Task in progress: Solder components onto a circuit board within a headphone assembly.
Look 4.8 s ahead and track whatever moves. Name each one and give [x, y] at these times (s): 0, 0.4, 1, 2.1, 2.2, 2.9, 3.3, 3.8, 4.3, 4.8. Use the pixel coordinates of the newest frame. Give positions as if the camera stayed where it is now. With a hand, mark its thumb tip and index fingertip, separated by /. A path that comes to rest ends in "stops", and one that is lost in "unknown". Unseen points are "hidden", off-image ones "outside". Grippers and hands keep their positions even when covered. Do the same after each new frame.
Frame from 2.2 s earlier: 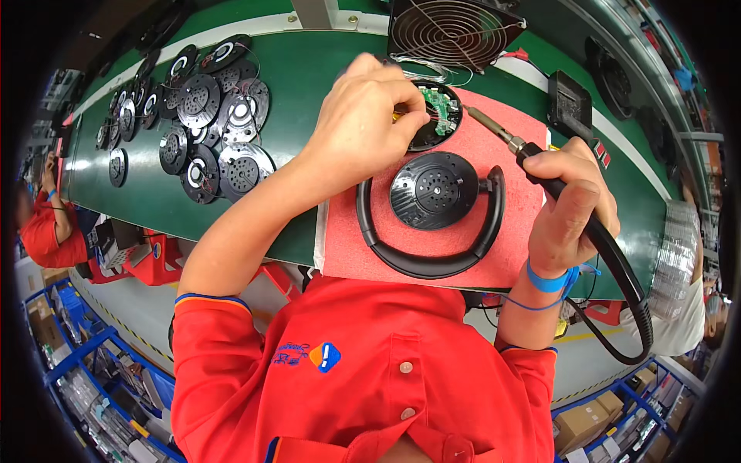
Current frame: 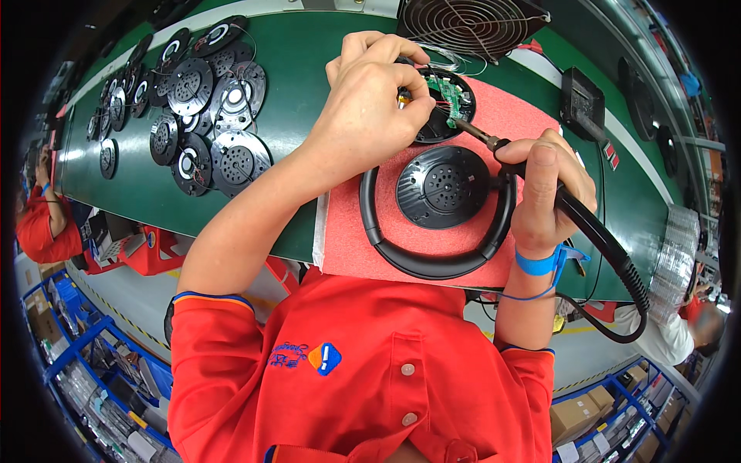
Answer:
soldering iron: [530, 171] [535, 173] [531, 173] [531, 173] [531, 173] [536, 176] [534, 177] [536, 175] [557, 163] [540, 185]

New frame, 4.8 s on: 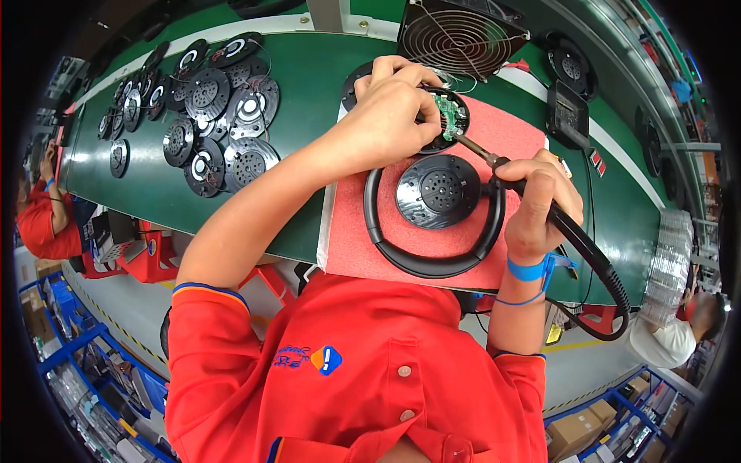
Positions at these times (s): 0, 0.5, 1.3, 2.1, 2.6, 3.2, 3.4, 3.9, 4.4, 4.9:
soldering iron: [523, 185] [517, 185] [514, 185] [504, 252] [696, 215] [586, 58] [620, 120] [602, 180] [576, 235] [589, 248]
black headphones with open earcup: [437, 191] [437, 191] [437, 191] [446, 189] [622, 142] [546, 21] [563, 45] stops
black headphones with open earcup: hidden hidden hidden [171, 11] [171, 11] [171, 11] outside [127, 20] [389, 234] [431, 226]
right hand: [540, 169]/[509, 172] [529, 165]/[502, 169] [525, 164]/[499, 171] [468, 274]/[487, 272] [642, 246]/[669, 250] [569, 61]/[579, 49] [600, 129]/[610, 118] [583, 238]/[579, 247] [559, 238]/[564, 230] [571, 245]/[578, 244]

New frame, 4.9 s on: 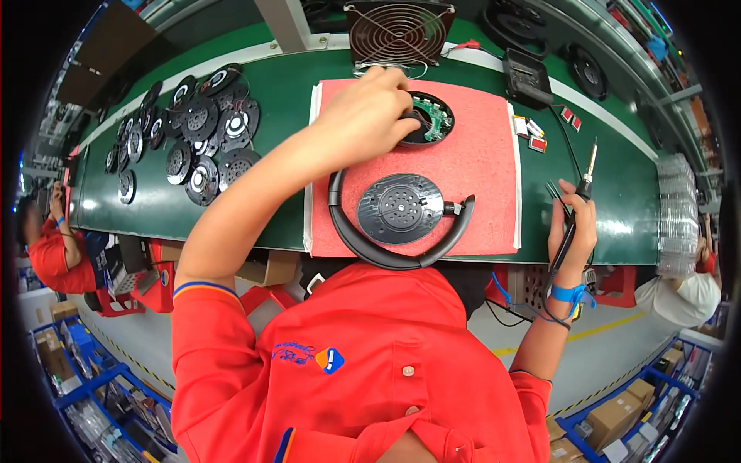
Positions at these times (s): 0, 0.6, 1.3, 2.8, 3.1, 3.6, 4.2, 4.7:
soldering iron: [580, 199] [469, 114] [448, 131] [501, 107] [482, 109] [510, 106] [502, 154] [494, 159]
round black speaker plate: [239, 123] [239, 123] [252, 123] [374, 187] [371, 186] [365, 188] [368, 198] [368, 200]
left hand: [413, 124]/[402, 111] [405, 122]/[402, 118] [269, 91]/[258, 94] [442, 121]/[441, 126] [436, 113]/[438, 121] [414, 114]/[410, 114] [409, 131]/[409, 128] [407, 131]/[406, 129]
right hand: [561, 202]/[567, 197] [448, 135]/[447, 121] [430, 147]/[429, 140] [453, 124]/[475, 103] [446, 130]/[462, 110] [489, 113]/[489, 101] [514, 151]/[495, 152] [495, 140]/[484, 161]

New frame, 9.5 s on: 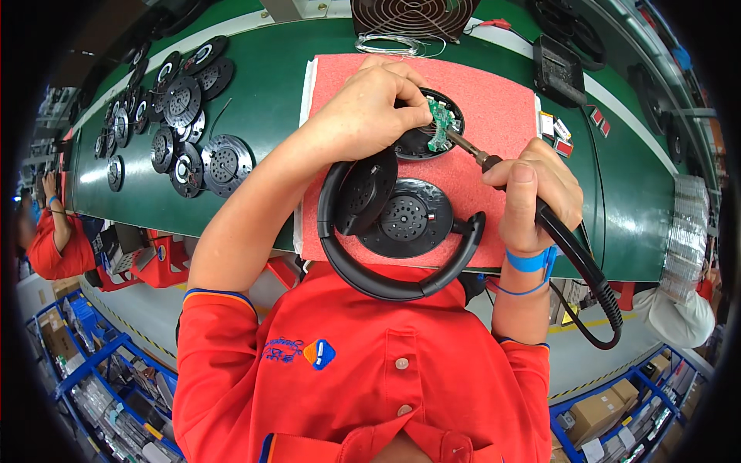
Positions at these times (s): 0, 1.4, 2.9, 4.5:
soldering iron: [515, 185] [515, 183] [516, 177] [596, 134]
left hand: [423, 119]/[422, 115] [428, 120]/[420, 114] [425, 120]/[417, 115] [416, 121]/[408, 120]
right hand: [513, 160]/[498, 176] [517, 159]/[499, 168] [513, 151]/[496, 160] [610, 147]/[587, 131]

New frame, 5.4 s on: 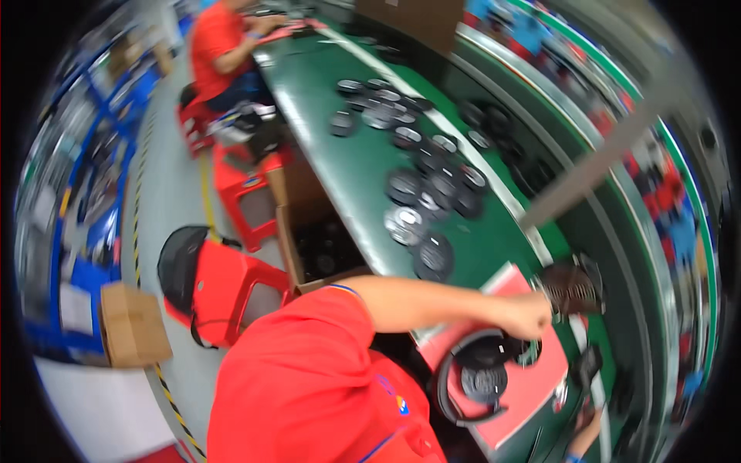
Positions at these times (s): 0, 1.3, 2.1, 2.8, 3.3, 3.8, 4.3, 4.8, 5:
soldering iron: [588, 414] [575, 374] [569, 374] [566, 399] [547, 394] [546, 391] [547, 394] stops
small battery with wires: hidden [535, 356] [521, 362] hidden hidden hidden hidden hidden hidden
left hand: [535, 333]/[529, 329] [547, 347]/[546, 348] [542, 355]/[540, 354] [518, 339]/[518, 337] [514, 339]/[513, 338] [517, 340]/[513, 339] stops
right hand: [593, 408]/[593, 408] [543, 366]/[567, 366] [538, 367]/[561, 367] [577, 425]/[561, 395] [558, 388]/[540, 390] [563, 385]/[539, 387] [563, 387]/[540, 390] [572, 395]/[547, 391] [571, 394]/[545, 393]

